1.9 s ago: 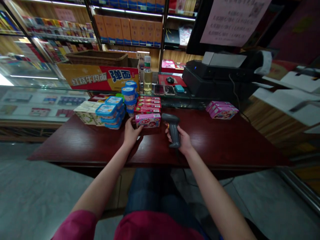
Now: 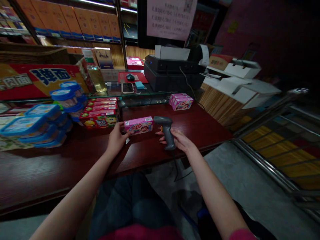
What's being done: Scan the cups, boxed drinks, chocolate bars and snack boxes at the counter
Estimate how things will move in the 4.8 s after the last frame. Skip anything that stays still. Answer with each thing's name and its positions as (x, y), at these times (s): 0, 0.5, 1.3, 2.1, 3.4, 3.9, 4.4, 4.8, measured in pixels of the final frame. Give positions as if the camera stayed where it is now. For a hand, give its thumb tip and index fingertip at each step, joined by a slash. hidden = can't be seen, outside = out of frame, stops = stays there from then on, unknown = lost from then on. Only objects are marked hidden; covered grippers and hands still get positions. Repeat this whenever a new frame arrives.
dark gray barcode scanner: (166, 131) (201, 121) (199, 121) (134, 126) (133, 134) (140, 132) (193, 123) (209, 123)
pink snack box: (138, 126) (183, 110) (186, 104) stops
red snack box: (99, 119) (99, 119) (99, 119) (102, 121) (110, 124) (111, 121) (160, 122) (188, 111)
left hand: (131, 131)/(126, 124) (176, 114)/(173, 110) (170, 117)/(167, 108) (97, 127)/(79, 118) (94, 131)/(94, 122) (100, 131)/(94, 122) (152, 128)/(147, 123) (182, 116)/(178, 112)
right hand: (169, 128)/(162, 129) (205, 119)/(200, 118) (203, 120)/(198, 120) (136, 124)/(130, 125) (134, 134)/(131, 133) (141, 131)/(137, 131) (196, 121)/(192, 122) (213, 121)/(208, 121)

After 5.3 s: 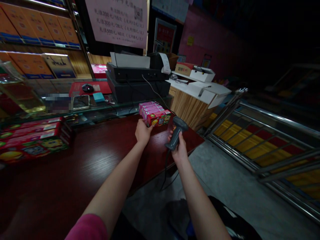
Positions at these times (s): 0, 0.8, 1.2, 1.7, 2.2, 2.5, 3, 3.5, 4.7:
dark gray barcode scanner: (177, 132) (84, 148) (72, 152) (83, 144) (82, 152) (85, 151) (124, 147) (176, 137) (126, 140)
red snack box: (31, 147) (31, 147) (34, 148) (52, 144) (45, 150) (46, 152) (71, 149) (150, 132) (164, 122)
left hand: (153, 126)/(146, 121) (8, 170)/outside (13, 169)/outside (34, 167)/(26, 156) (15, 171)/(15, 155) (13, 171)/(12, 155) (50, 169)/(48, 154) (140, 142)/(137, 132) (51, 160)/(50, 145)
right hand: (179, 132)/(174, 131) (85, 143)/(80, 147) (72, 148)/(69, 151) (87, 141)/(76, 145) (84, 149)/(79, 151) (87, 147)/(81, 150) (126, 145)/(121, 144) (178, 136)/(173, 135) (126, 137)/(122, 138)

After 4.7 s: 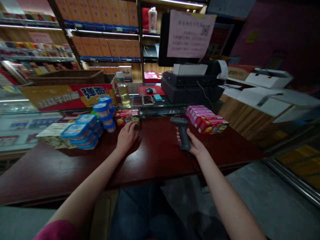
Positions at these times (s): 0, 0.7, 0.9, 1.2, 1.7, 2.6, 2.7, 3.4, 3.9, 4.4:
dark gray barcode scanner: (182, 131) (154, 128) (157, 126) (155, 129) (154, 130) (192, 142) (209, 145) (248, 156) (225, 148) (161, 131)
red snack box: (127, 119) (133, 120) (134, 119) (134, 121) (133, 122) (157, 133) (172, 137) (220, 131) stops
left hand: (137, 132)/(138, 123) (126, 125)/(124, 116) (128, 126)/(126, 117) (127, 127)/(126, 117) (126, 127)/(126, 119) (150, 135)/(148, 126) (162, 140)/(163, 129) (214, 136)/(216, 128) (196, 134)/(195, 121) (129, 122)/(123, 110)
right hand: (184, 129)/(179, 130) (156, 124)/(151, 126) (158, 122)/(153, 124) (155, 126)/(152, 127) (155, 127)/(151, 128) (196, 143)/(190, 141) (213, 146)/(206, 143) (254, 157)/(242, 152) (230, 148)/(220, 144) (162, 127)/(157, 129)

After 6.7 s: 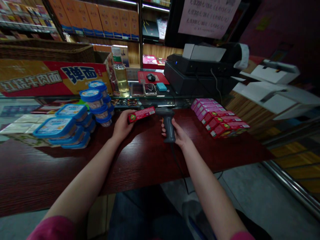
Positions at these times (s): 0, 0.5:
dark gray barcode scanner: (167, 123) (217, 151)
red snack box: (142, 115) (175, 132)
left hand: (135, 120)/(135, 112) (165, 137)/(171, 126)
right hand: (170, 117)/(163, 120) (227, 152)/(210, 145)

